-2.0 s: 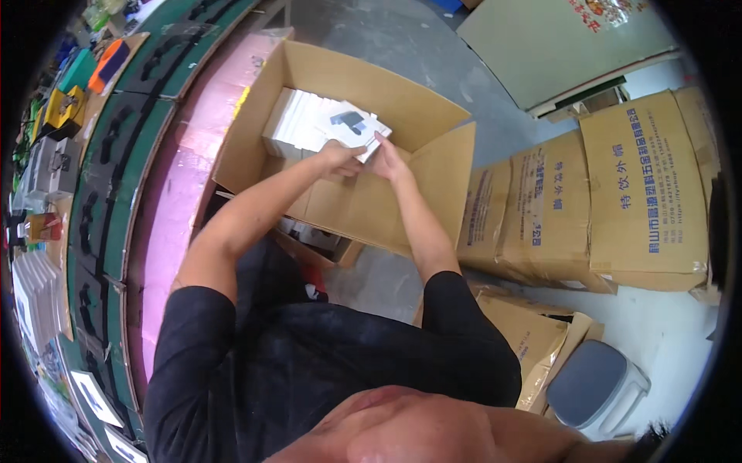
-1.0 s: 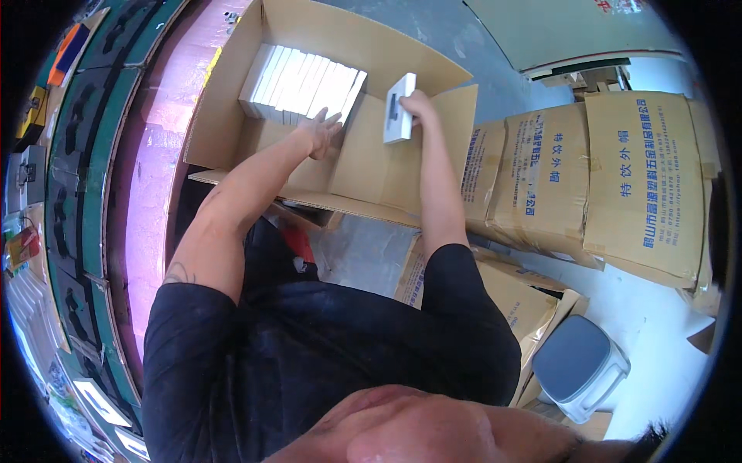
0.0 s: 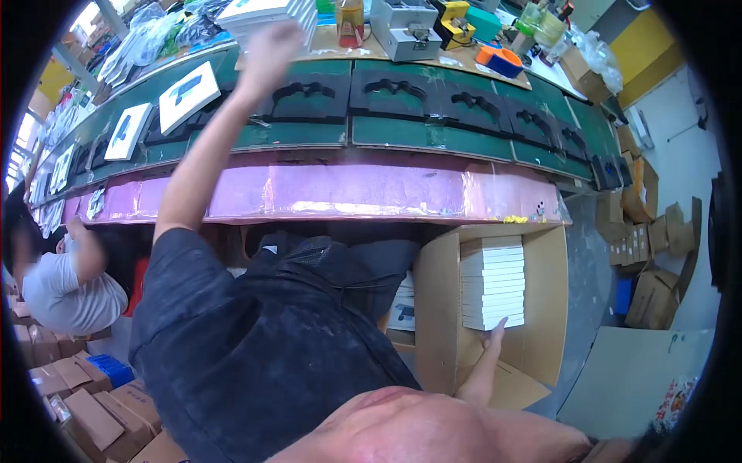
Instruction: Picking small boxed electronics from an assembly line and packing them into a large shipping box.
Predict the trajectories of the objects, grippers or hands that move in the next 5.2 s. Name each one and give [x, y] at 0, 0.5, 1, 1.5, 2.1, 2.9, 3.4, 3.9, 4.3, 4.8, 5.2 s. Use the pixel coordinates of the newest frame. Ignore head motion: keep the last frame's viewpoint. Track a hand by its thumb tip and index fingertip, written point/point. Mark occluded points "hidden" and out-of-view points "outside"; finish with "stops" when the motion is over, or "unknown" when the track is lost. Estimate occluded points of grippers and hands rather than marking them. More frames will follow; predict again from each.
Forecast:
white product box: [253, 9] outside [475, 99] [522, 329] [506, 343] [500, 340] [495, 325] [495, 325] [495, 325] hidden hidden
white product box: hidden hidden [301, 6] [301, 6] [301, 6] [301, 6] [301, 6] [262, 6] [251, 6] [479, 182] [506, 323]
left hand: [311, 39]/[301, 32] [231, 3]/[216, 20] [402, 67]/[418, 73] [518, 296]/[512, 297] [459, 326]/[490, 325] [460, 314]/[478, 318] [485, 295]/[492, 286] [242, 4]/[219, 3] [221, 12]/[213, 29] [459, 153]/[462, 146] [509, 310]/[506, 304]
right hand: [506, 316]/[493, 319] [514, 314]/[501, 316] [517, 323]/[503, 315] [525, 354]/[508, 324] [504, 354]/[503, 336] [501, 312]/[493, 320] [506, 332]/[499, 329] [509, 320]/[499, 327] [507, 317]/[494, 321] [527, 344]/[501, 330] [519, 355]/[505, 328]

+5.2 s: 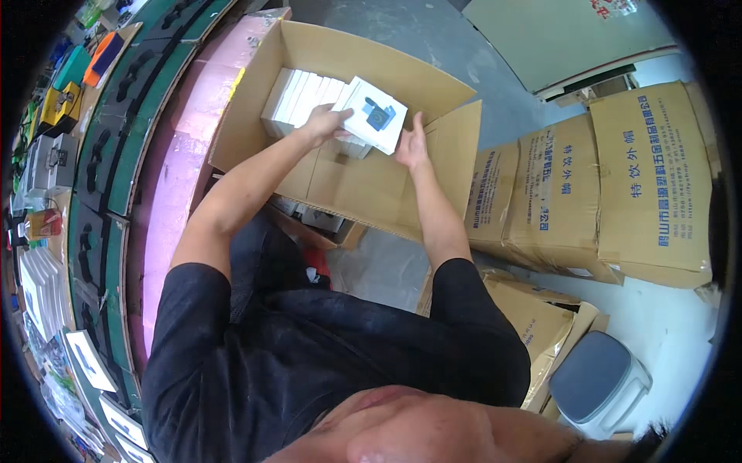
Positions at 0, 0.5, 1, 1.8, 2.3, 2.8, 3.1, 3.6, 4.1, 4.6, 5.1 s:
white product box: [371, 115] [392, 119] [436, 122] [385, 127] [385, 127] [385, 127] hidden hidden hidden hidden hidden
white product box: [29, 295] [29, 295] [29, 295] [29, 295] [35, 293] [38, 320] [64, 207] [380, 108] [400, 115] [423, 130] [396, 129]
left hand: [353, 108]/[349, 107] [359, 167]/[375, 131] [356, 159]/[378, 136] [244, 171]/[243, 151] [38, 313]/[42, 333] [42, 346]/[47, 349] [45, 267]/[44, 248] [367, 104]/[362, 103] [364, 167]/[385, 140] [359, 165]/[380, 140] [244, 166]/[249, 147]
right hand: [420, 111]/[384, 114] [415, 121]/[391, 115] [441, 115]/[444, 119] [366, 106]/[354, 120] [397, 94]/[394, 106] [393, 105]/[394, 112] [393, 97]/[381, 100] [438, 111]/[395, 113] [420, 119]/[406, 115] [413, 120]/[419, 124] [401, 112]/[393, 117]

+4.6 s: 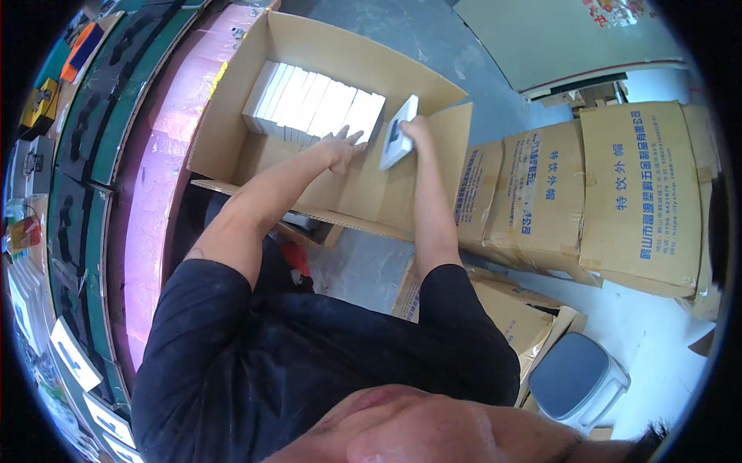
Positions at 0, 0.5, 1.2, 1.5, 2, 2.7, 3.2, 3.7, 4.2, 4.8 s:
white product box: [399, 132] [371, 130] [371, 130] hidden hidden hidden hidden hidden hidden hidden
white product box: [75, 353] [75, 353] [77, 345] [55, 325] [334, 109] [372, 117] [411, 119] [386, 121] [371, 121] [371, 121]
left hand: [333, 168]/[355, 141] [221, 183]/[224, 160] [67, 358]/[81, 376] unknown
right hand: [388, 121]/[394, 124] [376, 112]/[367, 116] [373, 104]/[382, 116] [374, 96]/[353, 105] [407, 106]/[367, 123] [395, 119]/[375, 117] [425, 105]/[425, 113] [387, 116]/[381, 124] [361, 117]/[384, 122] [335, 137]/[375, 114]

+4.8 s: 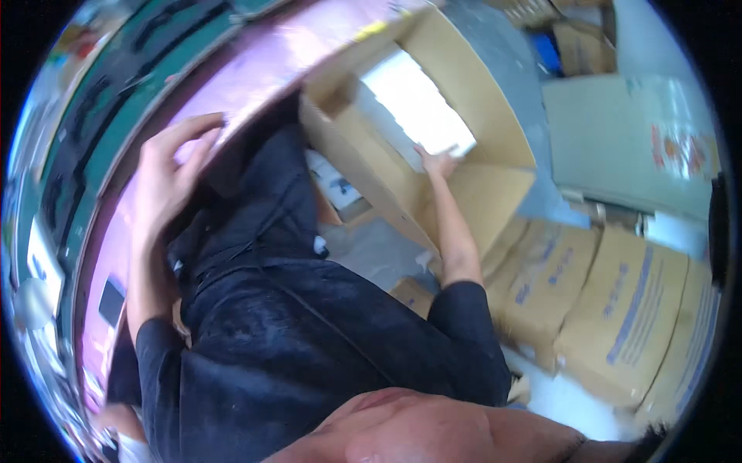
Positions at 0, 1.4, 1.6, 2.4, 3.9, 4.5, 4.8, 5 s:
white product box: [44, 260] hidden [299, 42] [471, 152] [462, 166] [462, 166] hidden hidden
white product box: [40, 311] [40, 311] [40, 311] [40, 311] [40, 311] [56, 218] [27, 190] [176, 42]
right hand: [419, 147]/[460, 150] [476, 141]/[457, 141] [488, 152]/[459, 148] [485, 167]/[471, 153] [426, 144]/[412, 143] [453, 133]/[442, 136] [478, 152]/[461, 147] [482, 153]/[456, 160]

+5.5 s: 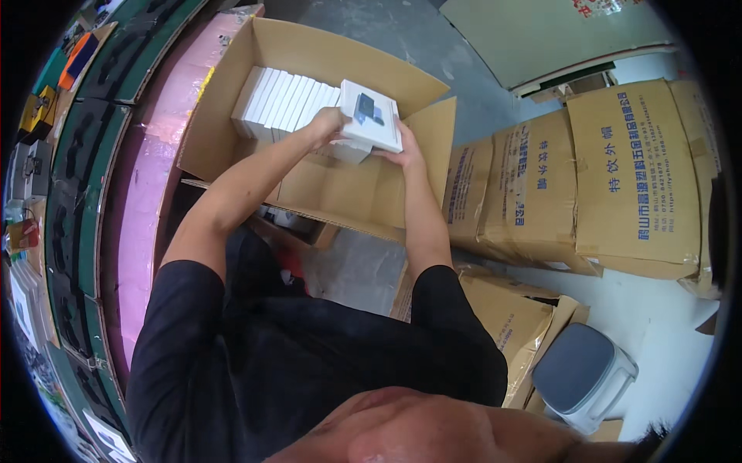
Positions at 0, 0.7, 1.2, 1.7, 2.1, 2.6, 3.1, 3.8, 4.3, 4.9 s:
white product box: [370, 116] [372, 115] [400, 136] [372, 136] [372, 136] [372, 136] hidden hidden hidden hidden
white product box: [108, 436] [108, 436] [108, 436] [108, 436] [108, 436] [108, 424] [79, 413] [373, 122] [375, 114] [398, 111]
left hand: [353, 116]/[355, 119] [347, 166]/[366, 140] [341, 171]/[365, 145] [257, 151]/[260, 134] [68, 360]/[67, 358] [115, 428]/[129, 440] [112, 443]/[105, 439] [355, 122]/[344, 113] [342, 166]/[360, 141] [356, 173]/[375, 150]
right hand: [399, 114]/[376, 119] [392, 112]/[384, 113] [401, 129]/[406, 126] [364, 123]/[354, 128] [391, 110]/[390, 123] [387, 108]/[383, 115] [393, 109]/[376, 117] [425, 118]/[386, 118] [397, 116]/[375, 125] [422, 105]/[414, 108]

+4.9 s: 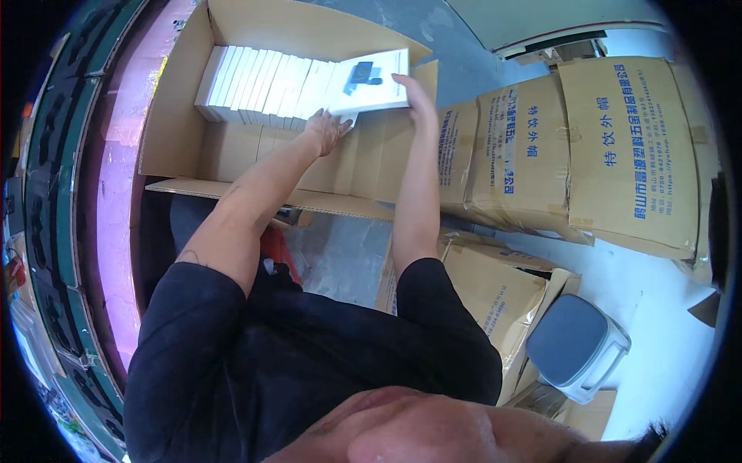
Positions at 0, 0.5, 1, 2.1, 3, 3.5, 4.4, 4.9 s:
white product box: [369, 81] [370, 102] [356, 98] [356, 98] hidden hidden hidden hidden
white product box: hidden hidden hidden hidden [325, 89] [364, 89] [392, 89] [376, 103]
left hand: [328, 149]/[347, 122] [326, 147]/[345, 120] [268, 147]/[274, 133] unknown
right hand: [394, 73]/[386, 76] [377, 93]/[381, 95] [291, 87]/[284, 90] [207, 77]/[205, 83] [393, 75]/[359, 97] [385, 83]/[374, 80] [398, 79]/[403, 85] [384, 92]/[390, 96]

